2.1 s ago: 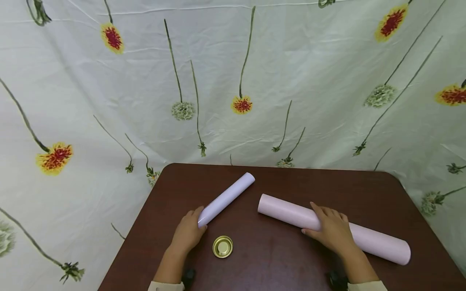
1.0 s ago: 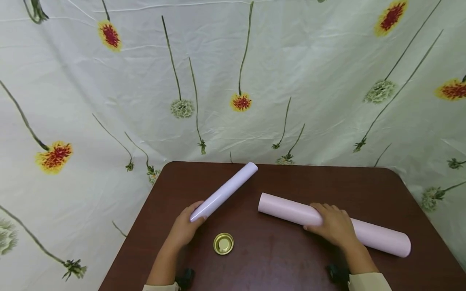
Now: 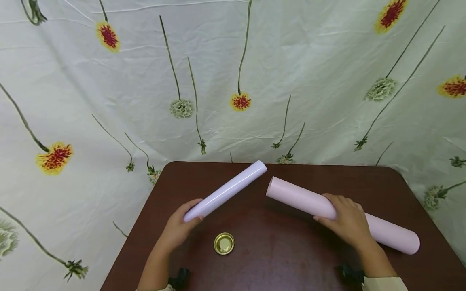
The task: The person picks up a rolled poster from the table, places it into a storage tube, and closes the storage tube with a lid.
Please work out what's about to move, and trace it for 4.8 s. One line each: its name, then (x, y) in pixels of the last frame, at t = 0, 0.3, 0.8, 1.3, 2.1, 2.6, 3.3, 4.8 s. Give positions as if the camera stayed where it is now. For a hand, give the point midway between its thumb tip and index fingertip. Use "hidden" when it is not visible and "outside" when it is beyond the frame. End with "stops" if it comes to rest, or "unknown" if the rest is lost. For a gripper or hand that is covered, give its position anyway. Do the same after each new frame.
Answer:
rolled white poster: (226, 192) (226, 194) (228, 198) (230, 202) (231, 205) (229, 205) (225, 201) (229, 204)
left hand: (193, 208) (192, 209) (193, 212) (194, 214) (192, 213) (190, 212) (180, 199) (178, 197)

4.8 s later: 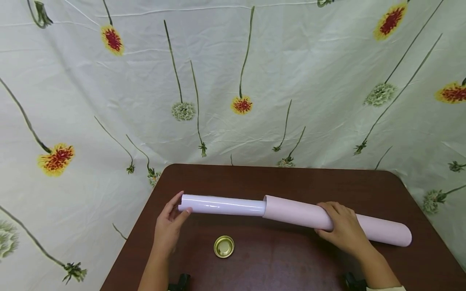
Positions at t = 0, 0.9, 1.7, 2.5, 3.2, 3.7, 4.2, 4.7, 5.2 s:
rolled white poster: (229, 206) (238, 209) (246, 211) (252, 213) (249, 213) (248, 214) stops
pink storage tube: (336, 221) (334, 222) (332, 223) (329, 223) (327, 223) (326, 223) (324, 224) stops
left hand: (179, 199) (185, 202) (192, 205) (198, 206) (202, 208) (205, 209) (208, 210) (212, 210) (216, 211)
right hand: (307, 217) (304, 218) (302, 219) (300, 220) (299, 220) (297, 221) stops

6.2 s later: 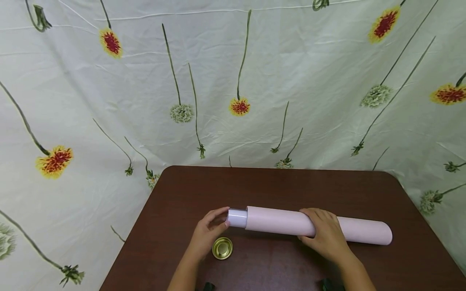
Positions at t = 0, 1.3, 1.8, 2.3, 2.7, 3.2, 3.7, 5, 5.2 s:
left hand: (220, 216) (229, 218) (232, 219) (234, 220) (233, 219) (234, 222) (228, 220) (221, 246) (220, 247)

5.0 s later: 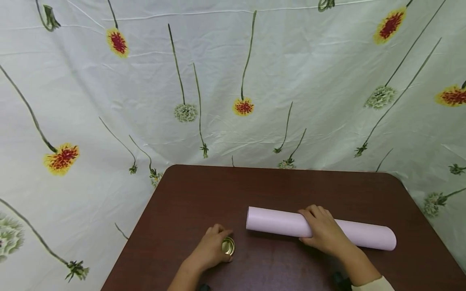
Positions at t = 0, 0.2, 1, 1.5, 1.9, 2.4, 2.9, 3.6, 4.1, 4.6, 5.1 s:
pink storage tube: (320, 228) (320, 229) (319, 228) (317, 227) (316, 227) (314, 228) (314, 227) (310, 229) stops
gold metal lid: (226, 246) (226, 245) (227, 227) (233, 215) (236, 214) (241, 214) (242, 214) (237, 216) (236, 217) (235, 218) hidden
left hand: (223, 245) (222, 246) (224, 224) (225, 211) (228, 209) (232, 208) (233, 207) (235, 206) (239, 208) (239, 211) (237, 212)
right hand: (289, 224) (289, 225) (288, 223) (287, 223) (286, 222) (285, 223) (285, 223) (281, 225) (279, 226) stops

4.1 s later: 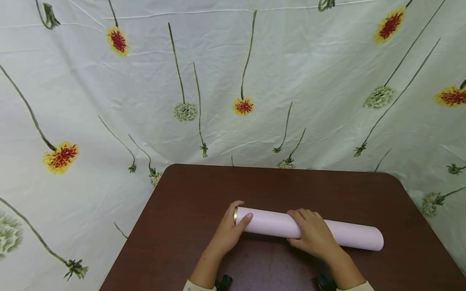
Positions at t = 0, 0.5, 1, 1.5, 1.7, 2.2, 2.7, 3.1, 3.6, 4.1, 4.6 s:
pink storage tube: (308, 229) (307, 229) (306, 229) (307, 229) (305, 230) (296, 227) (289, 225) (283, 218) (279, 215) (275, 215) (274, 215)
left hand: (239, 207) (238, 210) (237, 211) (236, 211) (235, 211) (228, 208) (219, 208) (213, 206) (208, 205) (202, 203) (203, 206)
right hand: (278, 225) (277, 225) (276, 226) (275, 226) (273, 227) (276, 220) (297, 213) (318, 207) (332, 210) (326, 213) (323, 214)

